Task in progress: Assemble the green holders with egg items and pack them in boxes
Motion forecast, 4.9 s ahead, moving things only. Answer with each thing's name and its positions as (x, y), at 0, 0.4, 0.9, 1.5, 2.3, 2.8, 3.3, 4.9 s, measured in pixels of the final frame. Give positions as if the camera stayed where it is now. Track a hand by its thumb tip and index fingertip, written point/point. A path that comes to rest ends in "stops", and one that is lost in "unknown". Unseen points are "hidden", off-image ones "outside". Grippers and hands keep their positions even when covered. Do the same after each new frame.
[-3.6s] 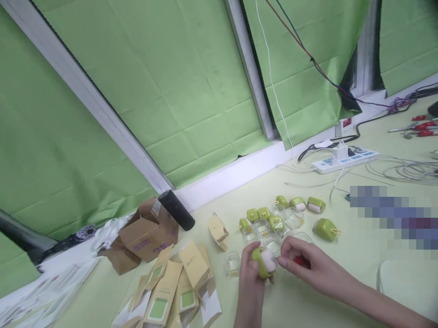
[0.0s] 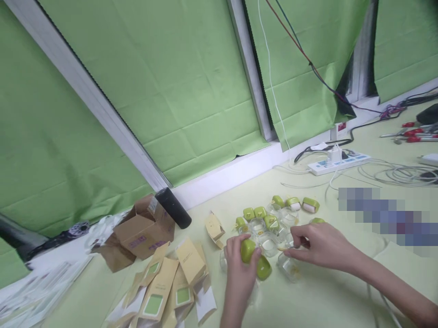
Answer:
small red-handled screwdriver: (290, 248) (292, 244) (291, 246) (283, 260) (283, 261) (282, 264) (279, 270) (289, 267)
green holder: (248, 250) (246, 257) (243, 263) stops
green holder: (241, 224) (241, 224) (238, 219) (259, 264) (255, 271) (233, 266) (261, 266) (275, 270)
left hand: (257, 249)/(251, 239) (252, 261)/(249, 244) (238, 210)/(235, 208) (267, 269)/(253, 245) (273, 271)/(256, 261) (233, 253)/(236, 253) (254, 262)/(260, 247) (268, 269)/(260, 244)
right hand: (288, 252)/(304, 255) (292, 244)/(299, 249) (281, 247)/(289, 253) (273, 255)/(286, 269) (273, 275)/(278, 267) (278, 265)/(276, 260) (275, 267)/(278, 275) (276, 274)/(291, 276)

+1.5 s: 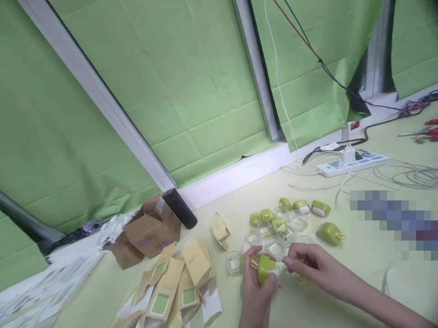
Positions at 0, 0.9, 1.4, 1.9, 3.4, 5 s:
small red-handled screwdriver: (290, 264) (291, 266) (289, 268) (286, 275) (297, 272) (303, 248)
green holder: (266, 268) (261, 275) (238, 268) (268, 270) (282, 275) hidden
white egg item: (277, 270) (274, 270) (275, 263) hidden hidden (271, 276)
left hand: (273, 273)/(259, 248) (281, 276)/(262, 264) (238, 255)/(241, 255) (260, 265)/(266, 250) (275, 274)/(266, 246) unknown
right hand: (280, 259)/(294, 275) (280, 280)/(285, 272) (286, 270)/(284, 264) (282, 272)/(286, 280) (283, 278)/(300, 282) (286, 245)/(296, 255)

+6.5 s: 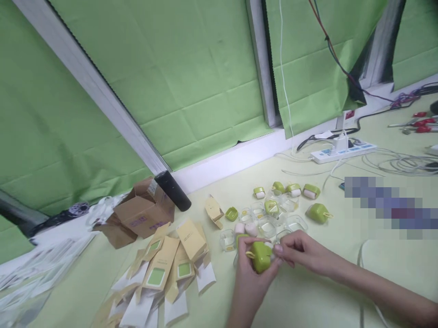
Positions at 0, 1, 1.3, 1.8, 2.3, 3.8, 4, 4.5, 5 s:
small red-handled screwdriver: (282, 245) (286, 238) (287, 240) (289, 234) (287, 240) (297, 227) (298, 228) (292, 227) (272, 227)
green holder: (261, 256) (269, 234) (274, 239) (265, 240) (270, 237) (239, 219) (232, 215) (227, 224) (227, 224)
green holder: (259, 192) (259, 192) (259, 192) (259, 192) (259, 192) (259, 192) (259, 192) (260, 187) (252, 224)
white egg item: (272, 252) (251, 234) stops
white egg item: (260, 196) (260, 196) (260, 196) (260, 196) (260, 196) (260, 196) (260, 196) (259, 210) (257, 234)
left hand: (278, 260)/(260, 248) (267, 232)/(265, 224) (271, 239)/(265, 226) (252, 228)/(252, 218) (262, 233)/(264, 223) (243, 215)/(237, 208) (239, 214)/(233, 209) (261, 178)/(259, 177) (254, 224)/(243, 213)
right hand: (273, 254)/(289, 267) (277, 236)/(283, 243) (276, 244)/(288, 249) (278, 234)/(275, 237) (279, 238)/(284, 244) (289, 227)/(301, 231) (295, 231)/(299, 234) (288, 228)/(286, 232) (267, 225)/(271, 243)

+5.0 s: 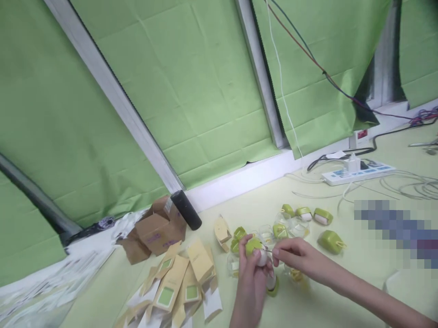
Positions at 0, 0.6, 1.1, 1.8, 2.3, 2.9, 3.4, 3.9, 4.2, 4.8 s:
small red-handled screwdriver: (275, 252) (275, 268) (274, 276) (276, 245) (249, 228) (274, 253) (285, 239) (305, 243) (316, 216) (301, 207)
green holder: (253, 247) (252, 270) (254, 273) (248, 247) (229, 252) (261, 252) (260, 244) (239, 241) (230, 240) (230, 240)
green holder: (287, 211) (287, 211) (287, 211) (287, 211) (287, 211) (287, 211) (287, 211) (287, 211) (293, 211) (258, 192)
white egg item: (261, 258) (266, 276) (269, 279) (263, 247) (257, 241) (250, 234) stops
left hand: (259, 248)/(250, 236) (263, 269)/(252, 256) (270, 278)/(254, 260) (250, 246)/(245, 234) (228, 249)/(236, 243) (259, 259)/(258, 242) (252, 242)/(252, 229) (246, 232)/(242, 219) (289, 202)/(286, 198) (264, 195)/(259, 189)
right hand: (269, 249)/(275, 269) (271, 268)/(273, 288) (270, 276)/(282, 299) (260, 250)/(263, 253) (243, 231)/(248, 230) (267, 255)/(275, 261) (274, 246)/(292, 249) (302, 249)/(303, 252) (298, 215)/(300, 221) (298, 207)/(300, 220)

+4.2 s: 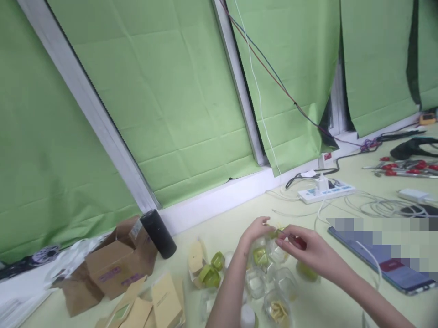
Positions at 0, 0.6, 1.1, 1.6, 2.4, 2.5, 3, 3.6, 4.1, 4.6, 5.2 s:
small red-handled screwdriver: (294, 241) (280, 231) (255, 317) (255, 321) (266, 296) (266, 291) (262, 290) (267, 302) (261, 303) (270, 268) (282, 245)
green holder: (274, 232) (239, 213) (231, 314) (236, 327) (224, 297) (219, 268) (231, 282) (254, 296) (247, 295) (258, 274) (214, 276)
pale pink egg item: hidden (245, 214) (239, 311) (244, 326) (234, 291) (230, 287) (213, 273) (213, 273) (213, 273) (213, 273) hidden
left hand: (270, 223)/(267, 218) (244, 217)/(240, 209) (240, 316)/(230, 296) outside/(238, 306) (236, 294)/(225, 284) (228, 278)/(219, 267) (218, 265)/(229, 259) (248, 295)/(248, 272) (236, 282)/(238, 263) (247, 263)/(236, 247) (256, 254)/(254, 251)
right hand: (277, 240)/(279, 247) (277, 232)/(279, 246) (251, 319)/outside (256, 320)/outside (253, 307)/(251, 292) (254, 298)/(252, 289) (257, 287)/(258, 296) (257, 303)/(264, 312) (255, 303)/(246, 294) (270, 279)/(272, 284) (272, 247)/(281, 261)

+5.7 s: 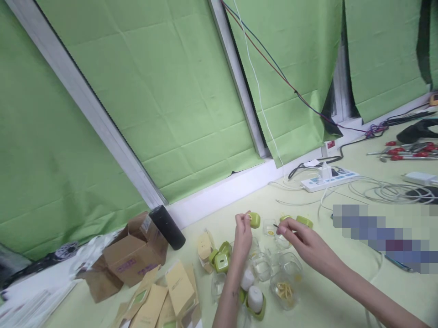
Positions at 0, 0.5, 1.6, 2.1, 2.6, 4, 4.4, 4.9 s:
small red-handled screwdriver: (282, 229) (265, 276) (278, 259) (256, 229) (256, 260) (265, 264) (285, 255) (284, 208)
green holder: (254, 220) (247, 275) hidden (224, 257) (243, 261) (251, 257) (213, 245) (208, 260)
pale pink egg item: hidden (253, 284) (266, 253) (264, 243) (262, 236) stops
left hand: (248, 214)/(252, 217) (243, 262)/(242, 266) unknown
right hand: (278, 227)/(279, 239) (256, 275)/(269, 294) (263, 261)/(259, 246) (249, 235)/(253, 232) (252, 260)/(259, 270) (259, 262)/(258, 268) (288, 257)/(271, 248) (282, 217)/(280, 210)

